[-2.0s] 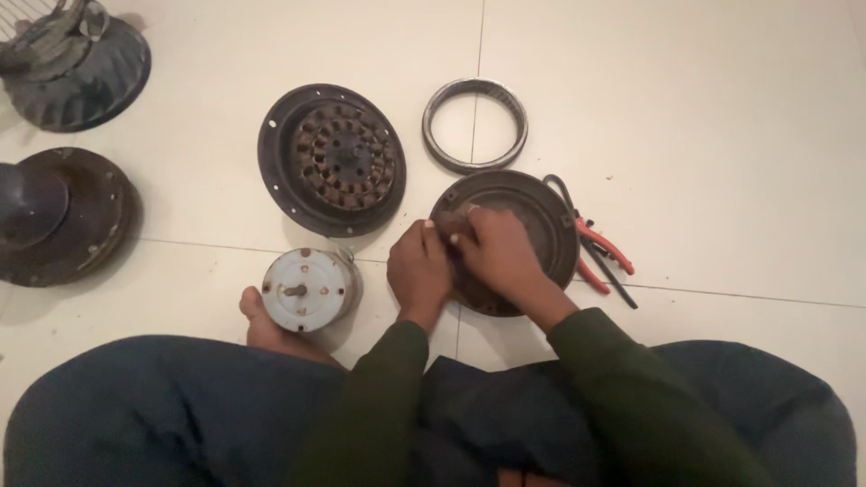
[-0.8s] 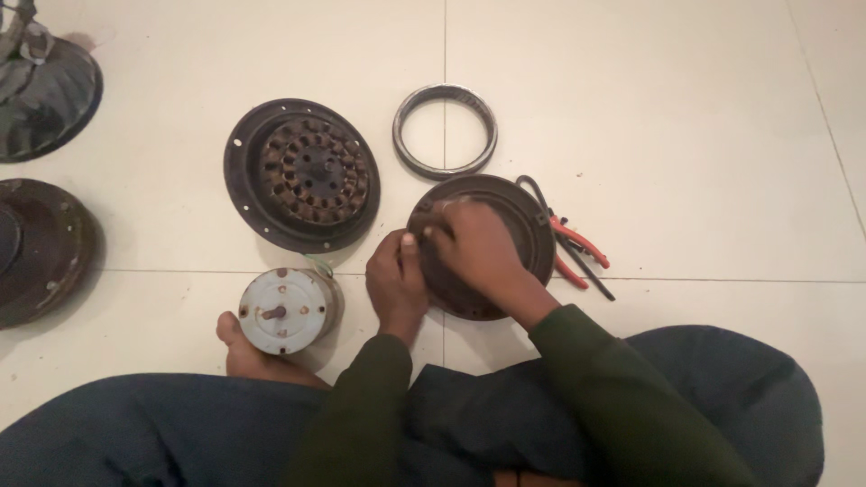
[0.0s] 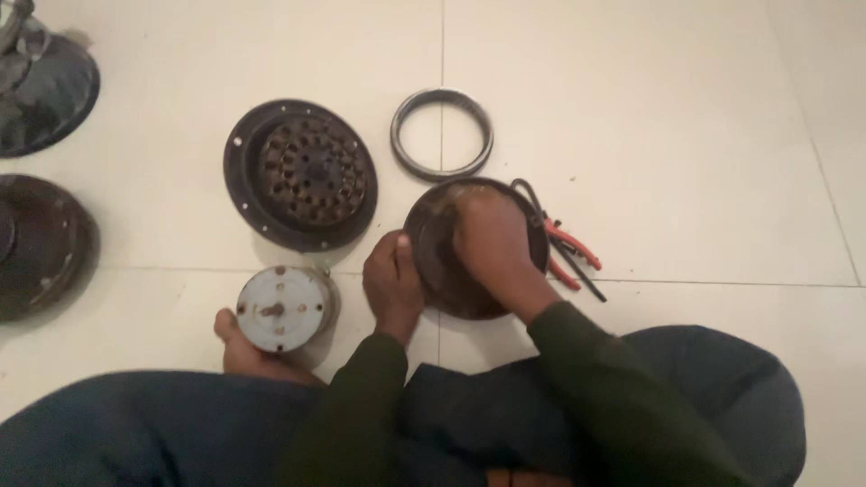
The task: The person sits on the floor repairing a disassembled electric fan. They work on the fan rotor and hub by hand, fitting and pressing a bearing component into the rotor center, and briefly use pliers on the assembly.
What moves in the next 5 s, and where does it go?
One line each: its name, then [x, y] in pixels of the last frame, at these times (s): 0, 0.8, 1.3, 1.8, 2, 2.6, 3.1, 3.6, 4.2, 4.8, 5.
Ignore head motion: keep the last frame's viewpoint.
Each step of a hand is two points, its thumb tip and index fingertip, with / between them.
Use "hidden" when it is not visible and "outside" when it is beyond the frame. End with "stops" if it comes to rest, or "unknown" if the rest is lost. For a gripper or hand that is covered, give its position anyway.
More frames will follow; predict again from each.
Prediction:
small brown piece of sandpaper: [457, 203] [454, 227] [438, 276] [466, 214] [434, 260] [467, 198] [434, 260] [469, 253] [509, 196] [441, 222] [435, 273]
left hand: [401, 237]/[410, 241] [400, 235]/[410, 243] [403, 238]/[410, 241] [399, 238]/[409, 237] [398, 239]/[408, 238] [400, 238]/[410, 236] [402, 237]/[408, 235] [404, 234]/[410, 237] [403, 252]/[407, 265] [405, 240]/[408, 250] [404, 239]/[406, 250]
right hand: [458, 238]/[450, 229] [459, 246]/[447, 243] [450, 280]/[448, 272] [470, 235]/[456, 231] [459, 252]/[452, 247] [468, 231]/[462, 223] [454, 262]/[451, 260] [466, 271]/[458, 261] [500, 202]/[496, 194] [452, 247]/[443, 245] [439, 268]/[433, 261]

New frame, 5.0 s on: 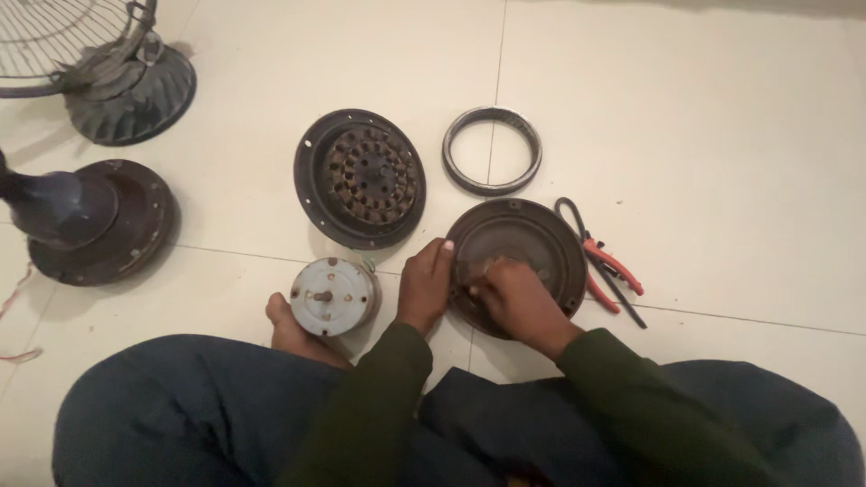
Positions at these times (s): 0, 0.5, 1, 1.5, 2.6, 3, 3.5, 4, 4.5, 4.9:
dark round dish-shaped fan motor cover: [516, 268] [515, 266] [515, 266] [514, 268] [518, 261] [511, 259] [508, 262] [508, 266] [505, 267] [498, 273]
small brown piece of sandpaper: [475, 279] [499, 223] [467, 282] [488, 226] [488, 227] [482, 239] [504, 216] [517, 205] [470, 247] [456, 258]
left hand: [448, 243]/[449, 254] [448, 240]/[449, 253] [449, 242]/[450, 254] [452, 253]/[449, 253] [448, 235]/[447, 239] [446, 226]/[451, 225] [454, 214]/[455, 213] [455, 224]/[455, 222] [456, 220]/[458, 218] [458, 216]/[460, 210]
right hand: [479, 274]/[474, 267] [485, 250]/[484, 246] [473, 278]/[470, 271] [477, 254]/[477, 244] [489, 235]/[482, 231] [486, 245]/[481, 237] [495, 234]/[491, 230] [499, 223]/[498, 224] [480, 247]/[476, 238] [473, 256]/[468, 242]

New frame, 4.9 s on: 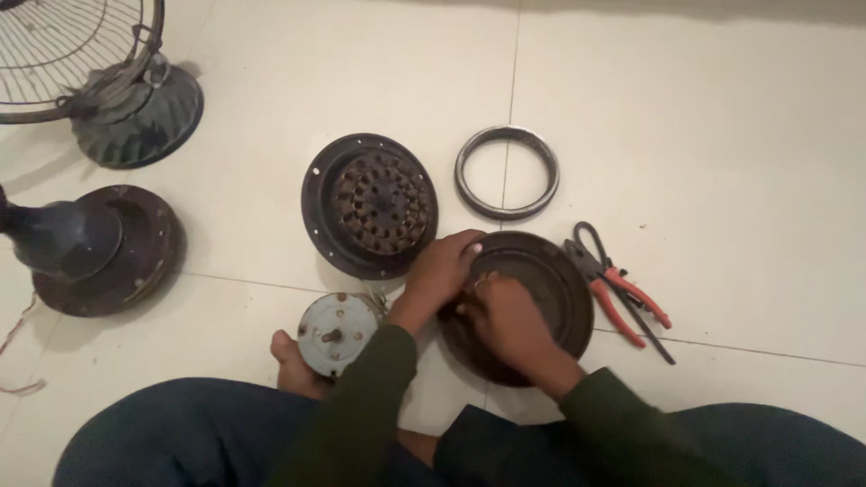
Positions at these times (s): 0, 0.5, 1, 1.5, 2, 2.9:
small brown piece of sandpaper: [471, 291] [500, 269] [515, 245] [464, 302] [466, 298] [484, 261]
left hand: [472, 247]/[474, 239] [448, 253]/[449, 255] [443, 260]/[448, 255] [438, 245]/[449, 250] [439, 233]/[454, 235] [433, 259]/[432, 255]
right hand: [488, 289]/[484, 273] [488, 281]/[485, 272] [492, 269]/[496, 268] [464, 306]/[469, 297] [468, 302]/[461, 295] [467, 288]/[469, 280]

